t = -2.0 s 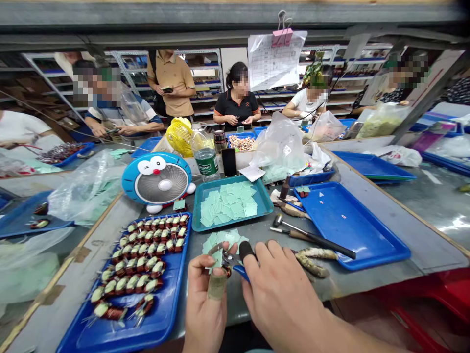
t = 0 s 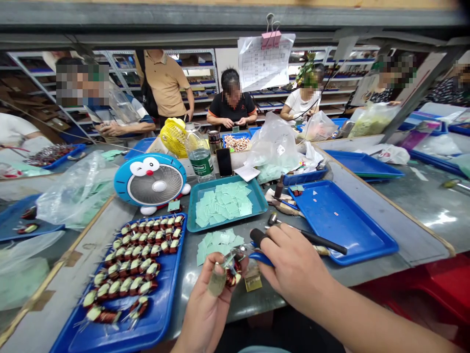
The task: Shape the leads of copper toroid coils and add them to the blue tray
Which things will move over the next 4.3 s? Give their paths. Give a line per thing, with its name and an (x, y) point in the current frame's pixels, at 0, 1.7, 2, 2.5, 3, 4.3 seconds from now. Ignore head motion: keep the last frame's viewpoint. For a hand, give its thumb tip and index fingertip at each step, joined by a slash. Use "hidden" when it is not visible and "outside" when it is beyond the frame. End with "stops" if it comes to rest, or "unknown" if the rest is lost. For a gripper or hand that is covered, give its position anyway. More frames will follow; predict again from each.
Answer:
copper toroid coil with green base plate: (231, 271) (250, 271) (261, 273) (261, 265) (253, 270) (249, 259)
blue-handled cutters: (256, 257) (270, 218) stops
left hand: (222, 260)/(226, 260) (249, 279)/(238, 257) (260, 280)/(260, 257) (253, 279)/(255, 251) (239, 287)/(255, 258) (250, 262)/(250, 262)
right hand: (261, 257)/(265, 256) (267, 281)/(259, 265) (269, 273)/(262, 257) (272, 274)/(257, 259) (281, 268)/(276, 257) (260, 278)/(257, 255)

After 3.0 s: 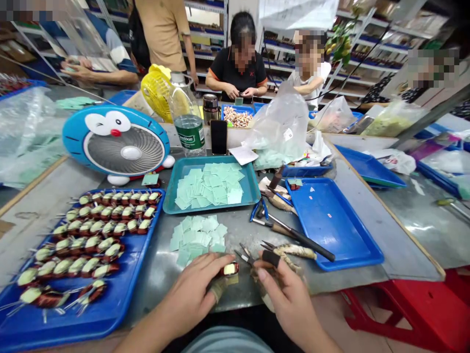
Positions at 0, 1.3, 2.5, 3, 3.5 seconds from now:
copper toroid coil with green base plate: (230, 270) (226, 257) (236, 293) (273, 247) (271, 244)
left hand: (211, 287)/(235, 258) (228, 264)/(228, 264) (221, 294)/(242, 264) (238, 278)/(243, 242) (248, 266)/(250, 236)
right hand: (262, 274)/(258, 258) (237, 283)/(238, 255) (241, 330)/(237, 270) (273, 268)/(270, 239) (271, 264)/(271, 234)

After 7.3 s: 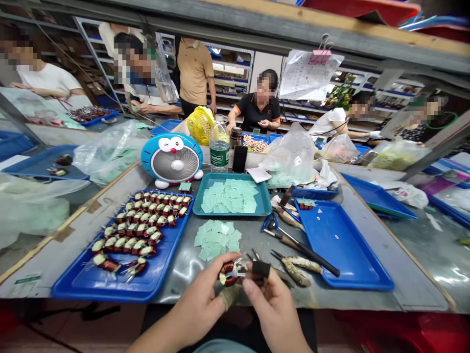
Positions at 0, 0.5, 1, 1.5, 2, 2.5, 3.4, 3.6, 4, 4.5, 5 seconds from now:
copper toroid coil with bare leads: (229, 274) (222, 266) (230, 263) (232, 267) (234, 259) (228, 262) (236, 280) (238, 283) (240, 278) (236, 281) (235, 276)
needle-nose pliers with cream taped handles: (295, 268) (291, 261) (288, 262) (286, 293) (286, 246) stops
flat-nose pliers with brownish taped handles: (280, 276) (280, 276) (280, 276) (280, 276) (280, 276) (277, 252) (267, 267) (265, 267) (273, 267) (268, 265) (273, 270)
left hand: (236, 286)/(239, 257) (232, 274)/(233, 259) (234, 274)/(238, 255) (239, 276)/(239, 250) (240, 263)/(238, 256) (237, 268)/(237, 255) (233, 274)/(244, 269) (244, 292)/(244, 274) (246, 291)/(250, 279) (243, 291)/(244, 297) (237, 283)/(243, 293)
right hand: (243, 284)/(241, 269) (300, 263)/(299, 263) (286, 265)/(286, 263) (294, 276)/(278, 271) (283, 257)/(283, 253) (270, 268)/(274, 268) (279, 304)/(268, 278) (277, 304)/(267, 276) (283, 307)/(273, 293) (287, 295)/(281, 300) (284, 292)/(280, 296)

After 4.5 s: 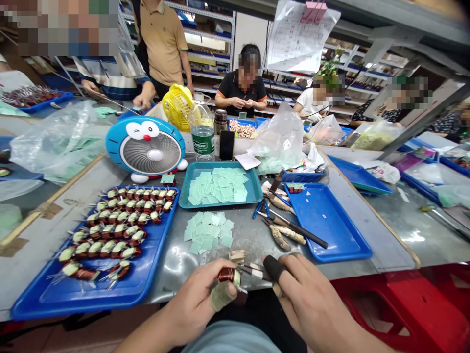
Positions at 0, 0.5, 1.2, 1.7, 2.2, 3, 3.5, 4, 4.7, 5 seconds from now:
copper toroid coil with bare leads: (229, 277) (227, 272) (226, 278) (237, 285) (240, 287) (239, 275) (235, 268) (235, 266) (243, 272) (242, 272)
flat-nose pliers with brownish taped handles: (267, 276) (271, 279) (263, 283) (269, 289) (283, 289) (285, 287) (274, 279) (275, 280) (287, 285) (282, 285)
left hand: (237, 286)/(239, 290) (231, 281)/(238, 287) (223, 278)/(236, 285) (235, 283)/(248, 301) (239, 292)/(253, 298) (249, 290)/(249, 273) (244, 280)/(245, 257) (244, 278)/(247, 260) (252, 288)/(255, 275) (253, 288)/(255, 273)
right hand: (282, 281)/(276, 286) (279, 278)/(275, 283) (270, 282)/(268, 285) (272, 286)/(258, 272) (277, 279)/(261, 257) (283, 287)/(271, 280) (274, 285)/(265, 278) (279, 282)/(270, 274) (281, 287)/(269, 263) (278, 285)/(266, 268)

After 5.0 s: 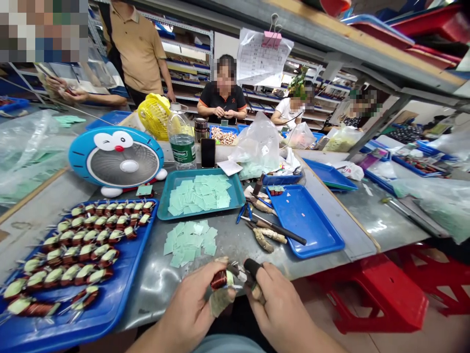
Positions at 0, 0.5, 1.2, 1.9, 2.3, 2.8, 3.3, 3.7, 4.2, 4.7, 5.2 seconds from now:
copper toroid coil with bare leads: (222, 279) (225, 298) (227, 275) (229, 288) (232, 301) (232, 294) (229, 309) (220, 296) (219, 291) (217, 288) (198, 293)
flat-nose pliers with brownish taped handles: (252, 284) (262, 284) (259, 290) (264, 289) (269, 285) (266, 284) (267, 289) (257, 286) (258, 275) (254, 280) (243, 279)
left hand: (232, 293)/(236, 279) (224, 295)/(236, 306) (227, 288)/(227, 257) (234, 302)/(236, 274) (240, 305)/(244, 281) (243, 310)/(243, 283) (233, 319)/(234, 323) (222, 311)/(232, 306) (217, 303)/(234, 297) (218, 302)/(232, 297) (196, 305)/(215, 307)
right hand: (261, 288)/(248, 272) (269, 279)/(249, 258) (254, 302)/(252, 286) (273, 294)/(270, 298) (279, 282)/(264, 263) (277, 281)/(262, 262) (280, 291)/(266, 287) (266, 293)/(265, 292) (265, 281)/(263, 278) (259, 289)/(257, 284) (258, 279)/(248, 277)

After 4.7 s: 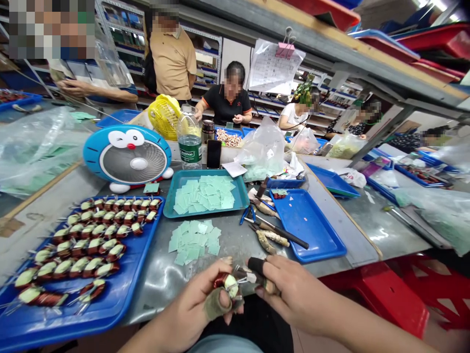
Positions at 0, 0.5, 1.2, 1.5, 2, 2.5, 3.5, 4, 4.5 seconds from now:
copper toroid coil with bare leads: (226, 284) (207, 289) (222, 293) (229, 300) (232, 298) (229, 281) (229, 276) (227, 279) (240, 288)
flat-nose pliers with brownish taped handles: (258, 280) (248, 279) (257, 287) (260, 298) (263, 293) (261, 280) (262, 279) (271, 282) (272, 286)
left hand: (228, 297)/(239, 294) (207, 299)/(223, 303) (220, 296)/(227, 278) (222, 295)/(231, 286) (224, 294)/(231, 291) (239, 295)/(239, 272) (239, 288)/(240, 269) (235, 287)/(240, 277) (241, 284)/(250, 297)
right hand: (264, 289)/(262, 285) (262, 279)/(253, 276) (269, 291)/(254, 276) (269, 294)/(258, 268) (272, 282)/(260, 264) (269, 282)/(254, 261) (272, 289)/(269, 288) (277, 287)/(270, 282) (281, 283)/(265, 269)

